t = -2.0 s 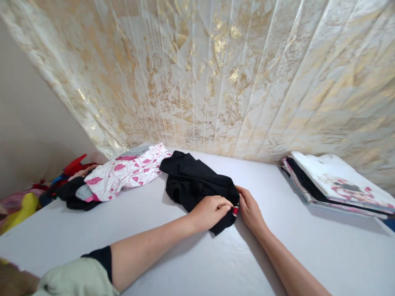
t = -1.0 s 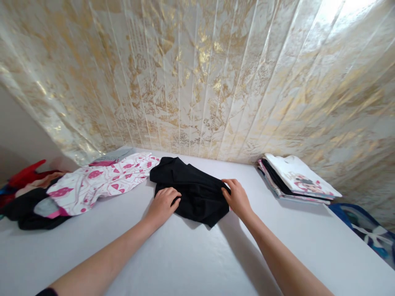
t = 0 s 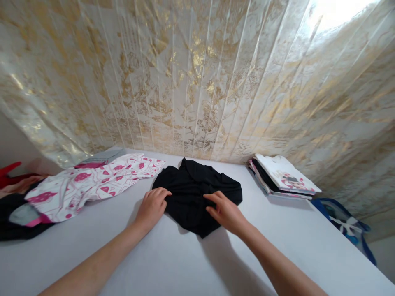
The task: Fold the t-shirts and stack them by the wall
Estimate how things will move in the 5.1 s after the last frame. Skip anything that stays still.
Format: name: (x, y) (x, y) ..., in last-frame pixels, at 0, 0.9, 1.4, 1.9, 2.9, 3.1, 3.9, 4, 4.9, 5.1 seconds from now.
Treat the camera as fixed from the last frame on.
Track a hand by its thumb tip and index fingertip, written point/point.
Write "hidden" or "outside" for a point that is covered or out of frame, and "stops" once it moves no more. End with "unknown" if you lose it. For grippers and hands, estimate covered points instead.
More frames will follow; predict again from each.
black t-shirt: (196, 196) (193, 211) (194, 210) (191, 212) (196, 205) (205, 185) (219, 148) (223, 139) (192, 205) (191, 209)
left hand: (162, 200)/(171, 196) (154, 195)/(156, 187) (199, 174)/(205, 164) (172, 173)/(167, 168) (170, 166)/(172, 163) (151, 145)/(155, 141) (142, 94)/(151, 87) (143, 80)/(152, 71) (174, 154)/(173, 143) (174, 176)/(174, 174)
right hand: (212, 208)/(206, 197) (226, 203)/(221, 192) (190, 244)/(181, 226) (225, 186)/(224, 174) (235, 158)/(230, 161) (246, 157)/(249, 163) (314, 105)/(314, 100) (332, 96)/(337, 85) (234, 163)/(235, 154) (229, 192)/(225, 186)

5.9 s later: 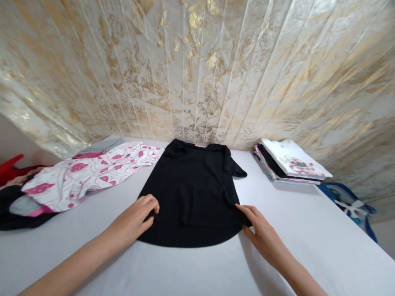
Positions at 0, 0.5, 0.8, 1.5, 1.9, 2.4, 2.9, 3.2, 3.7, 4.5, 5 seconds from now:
black t-shirt: (194, 193) (196, 193) (198, 205) (198, 207) (197, 205) (197, 204) (198, 203) (196, 203) (193, 206) (192, 202) (189, 202)
left hand: (152, 218)/(157, 216) (125, 198)/(135, 196) (145, 232)/(142, 243) (164, 159)/(165, 158) (156, 159)/(156, 153) (160, 187)/(158, 188) (158, 187)/(157, 188) (146, 182)/(144, 183) (181, 172)/(181, 167) (203, 184)/(203, 172) (203, 184)/(202, 175)
right hand: (247, 226)/(235, 207) (270, 222)/(257, 206) (266, 236)/(257, 227) (240, 167)/(240, 169) (235, 171)/(233, 166) (237, 193)/(238, 192) (239, 193)/(240, 195) (244, 192)/(245, 194) (237, 190)/(233, 191) (206, 155)/(207, 150) (180, 152)/(179, 148)

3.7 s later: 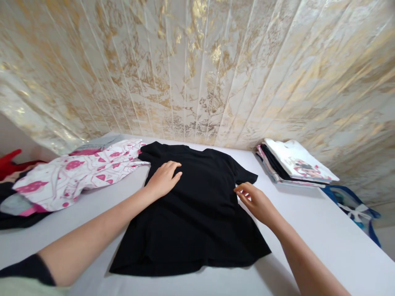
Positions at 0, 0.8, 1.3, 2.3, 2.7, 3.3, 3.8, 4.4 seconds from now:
black t-shirt: (193, 207) (192, 202) (188, 202) (186, 204) (186, 204) (193, 204) (188, 202) (189, 198)
left hand: (181, 172)/(181, 167) (203, 185)/(203, 172) (203, 185)/(202, 175) (202, 182)/(205, 177) (203, 183)/(204, 178) (203, 182)/(204, 174) (202, 182)/(204, 174) (226, 261)/(229, 244)
right hand: (239, 192)/(235, 192) (206, 154)/(208, 149) (180, 150)/(179, 146) (179, 140)/(178, 140) (178, 145)/(176, 145) (211, 154)/(209, 150) (240, 175)/(235, 168) (246, 171)/(242, 166)

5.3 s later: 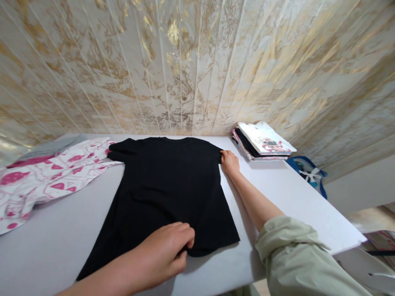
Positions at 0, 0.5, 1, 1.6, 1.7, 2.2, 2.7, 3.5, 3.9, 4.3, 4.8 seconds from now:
black t-shirt: (168, 193) (170, 199) (169, 200) (173, 198) (172, 197) (176, 194) (170, 192) (172, 191) (171, 192) (169, 194) (172, 197)
left hand: (178, 251)/(186, 252) (170, 209)/(172, 204) (150, 172)/(151, 176) (154, 154)/(151, 147) (153, 154)/(151, 147) (156, 153)/(153, 148) (143, 160)/(145, 157) (124, 251)/(125, 244) (116, 252)/(120, 248) (84, 255)/(79, 255) (88, 267)/(84, 268)
right hand: (223, 156)/(220, 152) (225, 156)/(220, 153) (224, 150)/(218, 149) (192, 155)/(193, 148) (193, 154)/(195, 147) (192, 152)/(189, 146) (217, 209)/(209, 208) (242, 220)/(234, 214) (245, 210)/(240, 207) (253, 213)/(247, 205) (244, 218)/(243, 210)

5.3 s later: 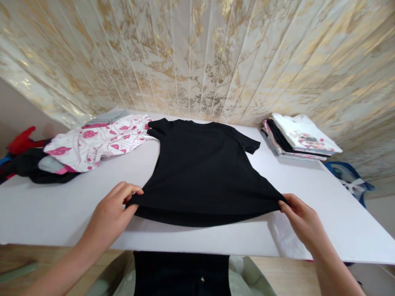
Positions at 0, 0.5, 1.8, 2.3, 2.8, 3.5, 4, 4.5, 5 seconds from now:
black t-shirt: (201, 170) (201, 176) (198, 171) (195, 170) (195, 168) (192, 165) (194, 165) (194, 165) (195, 169)
left hand: (134, 206)/(142, 199) (175, 160)/(175, 163) (204, 147)/(203, 141) (182, 127)/(180, 122) (193, 125)/(191, 122) (192, 145)/(194, 137) (210, 169)/(213, 160) (209, 176)/(211, 169) (168, 158)/(171, 157)
right hand: (274, 202)/(271, 202) (244, 175)/(238, 171) (200, 130)/(201, 125) (203, 128)/(204, 126) (203, 129)/(202, 125) (202, 127)/(204, 122) (198, 129)/(203, 123) (199, 129)/(203, 123) (209, 125)/(209, 120)

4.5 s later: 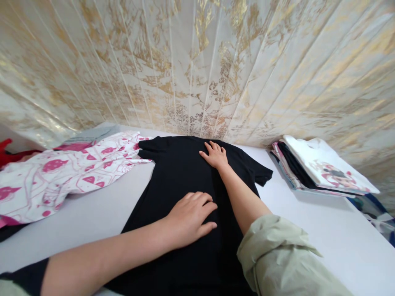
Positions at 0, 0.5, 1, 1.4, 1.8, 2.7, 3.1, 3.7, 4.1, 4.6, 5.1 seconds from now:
black t-shirt: (193, 201) (194, 209) (194, 212) (195, 214) (195, 212) (191, 212) (190, 215) (192, 214) (191, 213) (193, 215) (200, 209)
left hand: (213, 231)/(216, 215) (159, 200)/(163, 195) (150, 191)/(149, 187) (143, 191)/(143, 187) (145, 192)/(148, 188) (145, 192)/(149, 182) (143, 193)/(148, 180) (144, 192)/(148, 179) (145, 193)/(149, 180) (142, 191)/(147, 179) (147, 197)/(150, 185)
right hand: (200, 151)/(206, 143) (213, 148)/(212, 141) (267, 200)/(262, 199) (263, 207)/(267, 210) (268, 225)/(259, 213) (255, 230)/(255, 233) (256, 233)/(253, 234) (265, 235)/(266, 238) (259, 233)/(257, 236) (273, 233)/(277, 236) (279, 232)/(280, 230)

